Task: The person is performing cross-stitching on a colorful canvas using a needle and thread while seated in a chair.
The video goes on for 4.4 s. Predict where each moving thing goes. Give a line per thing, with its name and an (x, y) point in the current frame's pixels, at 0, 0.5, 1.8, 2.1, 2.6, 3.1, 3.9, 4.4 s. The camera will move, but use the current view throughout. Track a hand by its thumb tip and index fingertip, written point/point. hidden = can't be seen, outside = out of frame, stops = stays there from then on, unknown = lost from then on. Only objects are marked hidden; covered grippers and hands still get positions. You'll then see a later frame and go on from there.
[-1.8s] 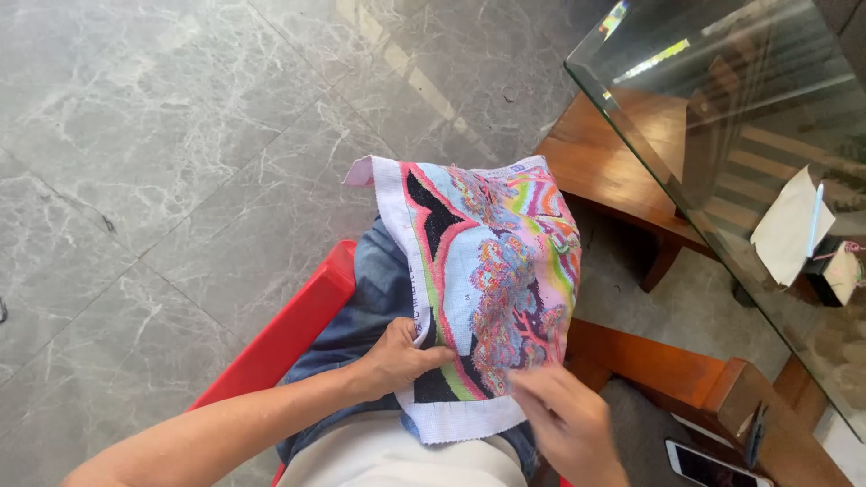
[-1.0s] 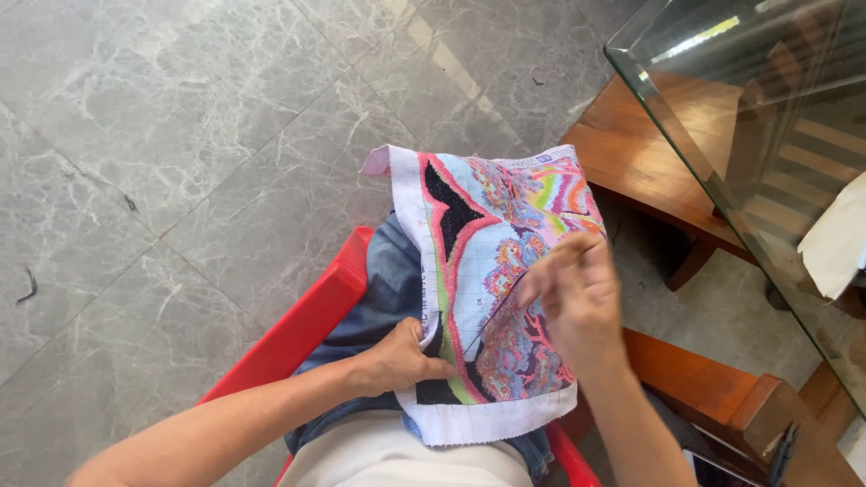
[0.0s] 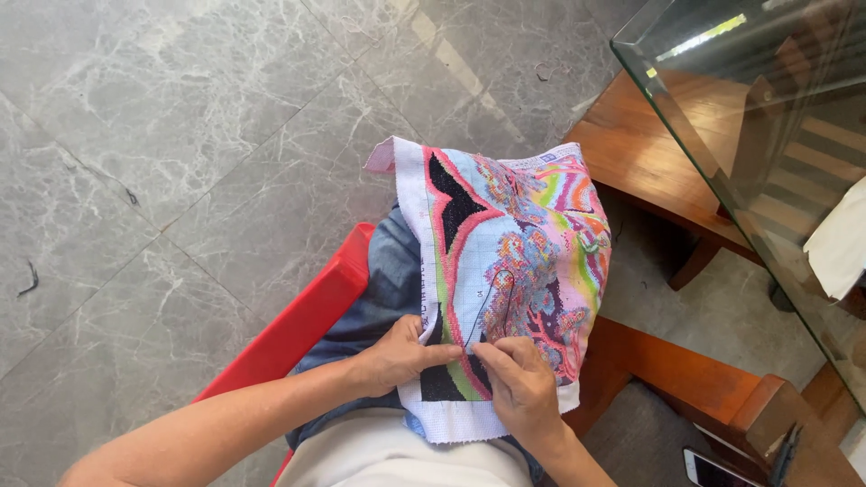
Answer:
needle with black thread: (470, 350) (467, 349) (482, 351) (475, 352) (510, 450) (544, 423) (475, 358) (474, 355)
right hand: (488, 357)/(477, 344) (486, 356)/(475, 344) (486, 352)/(489, 354) (478, 359)/(481, 342) (515, 479)/outside (569, 451)/(561, 411) (492, 366)/(483, 352) (488, 365)/(482, 355)

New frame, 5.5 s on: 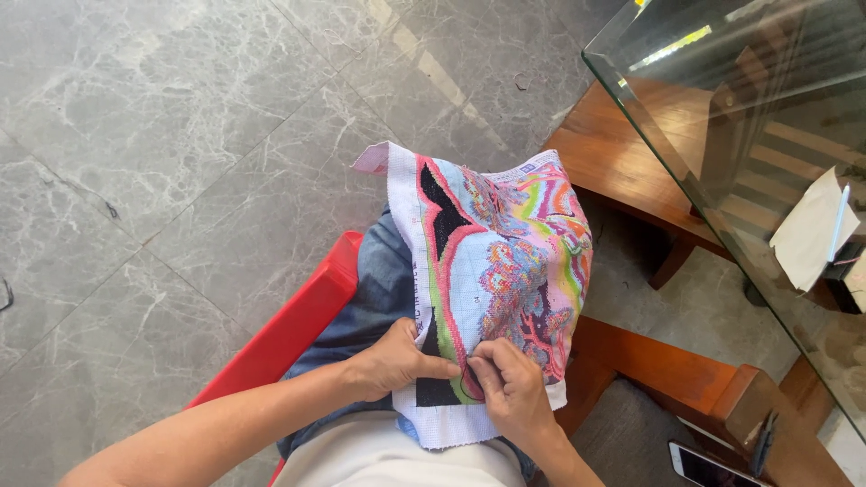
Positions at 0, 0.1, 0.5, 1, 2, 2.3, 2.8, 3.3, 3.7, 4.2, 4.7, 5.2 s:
needle with black thread: (467, 357) (467, 355) (462, 339) (596, 178) (464, 351) (464, 350) (463, 349) (472, 358) (474, 394) (567, 437) (476, 361) (475, 359)
left hand: (462, 370)/(462, 351) (462, 370)/(464, 350) (461, 378)/(468, 355) (456, 365)/(470, 343) (459, 356)/(465, 338) (457, 349)/(466, 343) (459, 350)/(467, 340) (468, 375)/(477, 348) (467, 382)/(474, 361) (466, 368)/(471, 345) stops
right hand: (475, 359)/(476, 365) (473, 355)/(474, 361) (470, 344)/(467, 343) (615, 168)/(607, 180) (480, 358)/(471, 343) (478, 356)/(472, 344) (471, 354)/(470, 347) (473, 362)/(479, 344) (486, 417)/(486, 408) (596, 468)/(586, 467) (486, 368)/(483, 360) (484, 372)/(481, 356)

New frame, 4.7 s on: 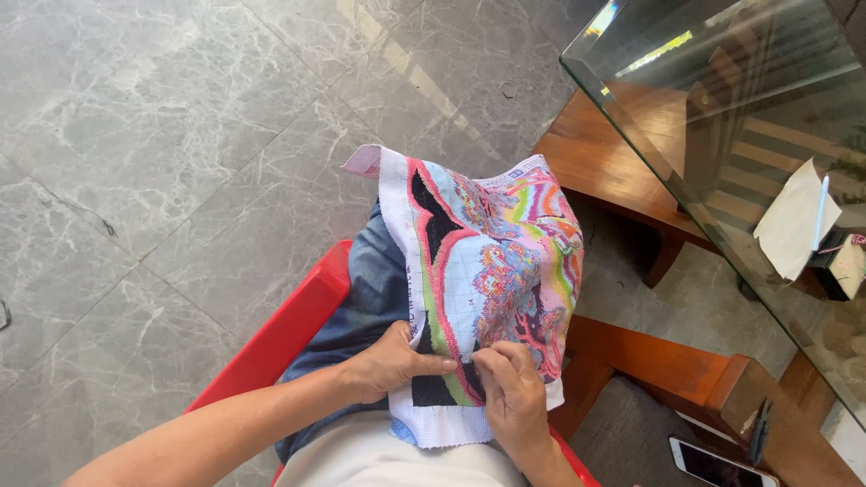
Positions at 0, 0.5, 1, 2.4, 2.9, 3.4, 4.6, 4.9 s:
colorful cross-stitch canvas: (483, 288) (484, 285) (485, 286) (508, 293) (505, 284) stops

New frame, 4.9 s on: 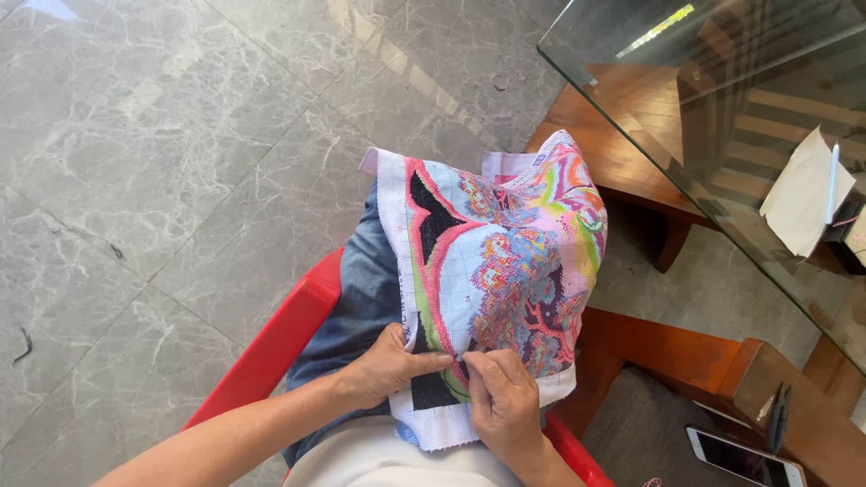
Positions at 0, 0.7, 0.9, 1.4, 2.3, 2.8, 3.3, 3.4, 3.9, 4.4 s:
needle with black thread: (460, 356) (463, 356) (464, 357) (459, 355) (472, 360) (492, 313) (631, 231) (573, 268) (461, 354) (456, 349)
left hand: (452, 362)/(460, 343) (457, 364)/(461, 348) (458, 363)/(461, 348) (457, 359)/(465, 353) (464, 374)/(469, 359) (461, 371)/(469, 349) (444, 340)/(454, 325) (446, 341)/(454, 324) (450, 355)/(455, 339) (450, 354)/(456, 338)
right hand: (472, 364)/(467, 354) (474, 365)/(468, 356) (474, 367)/(470, 355) (469, 365)/(470, 357) (475, 372)/(479, 353) (498, 313)/(495, 319) (645, 226)/(640, 232) (577, 268)/(583, 260) (474, 364)/(466, 353) (473, 358)/(463, 345)

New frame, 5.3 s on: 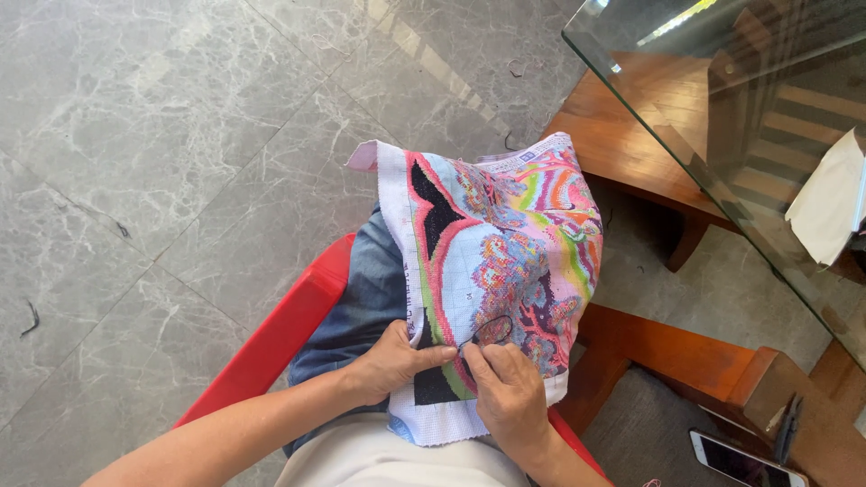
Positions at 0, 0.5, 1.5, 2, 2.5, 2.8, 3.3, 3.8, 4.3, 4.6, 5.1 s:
needle with black thread: (461, 348) (461, 348) (461, 354) (506, 399) (571, 462) (486, 371) (478, 366) (477, 366) (480, 365) (476, 365) (472, 364)
left hand: (456, 354)/(463, 337) (456, 350)/(466, 340) (468, 371)/(473, 349) (465, 372)/(473, 350) (472, 351)/(479, 308) (468, 379)/(476, 331) (468, 376)/(475, 335) (468, 377)/(476, 338) (474, 368)/(476, 338) (469, 361)/(474, 341) (466, 364)/(476, 350)
right hand: (487, 356)/(468, 345) (472, 356)/(468, 343) (466, 360)/(464, 354) (585, 476)/(607, 486) outside (498, 387)/(491, 374) (484, 378)/(484, 364) (491, 377)/(484, 364) (490, 376)/(487, 365) (484, 372)/(483, 364) (481, 372)/(479, 364)

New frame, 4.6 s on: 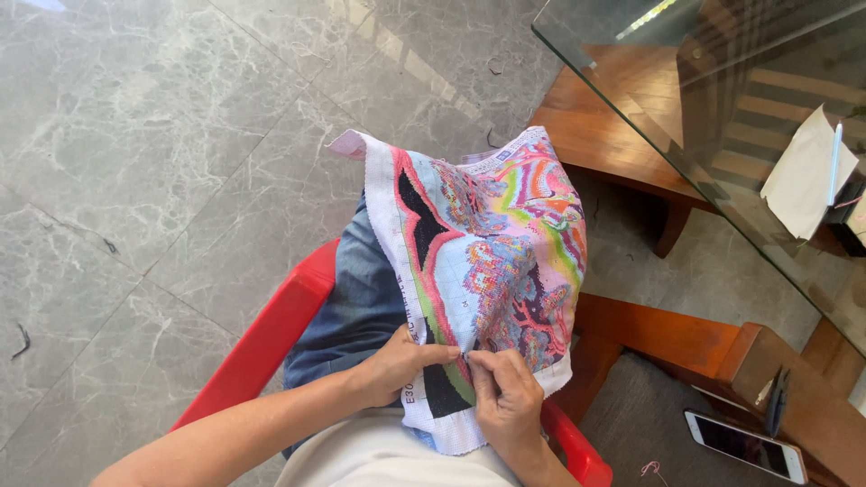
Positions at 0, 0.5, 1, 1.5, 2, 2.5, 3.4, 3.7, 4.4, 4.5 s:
needle with black thread: (465, 356) (462, 354) (474, 348) (528, 272) (534, 313) (470, 352) (470, 353) (471, 353) (465, 354) (476, 347)
left hand: (459, 353)/(463, 333) (456, 356)/(466, 342) (465, 371)/(469, 338) (462, 374)/(468, 333) (464, 357)/(464, 315) (465, 360)/(466, 322) (465, 363)/(466, 326) (463, 356)/(470, 331) (462, 353)/(468, 323) (465, 362)/(469, 325)
right hand: (474, 362)/(472, 355) (471, 362)/(468, 355) (478, 359)/(478, 339) (522, 271)/(519, 285) (545, 315)/(543, 311) (481, 363)/(477, 349) (485, 363)/(475, 351) (484, 361)/(477, 351) (474, 361)/(474, 349) (480, 365)/(482, 349)

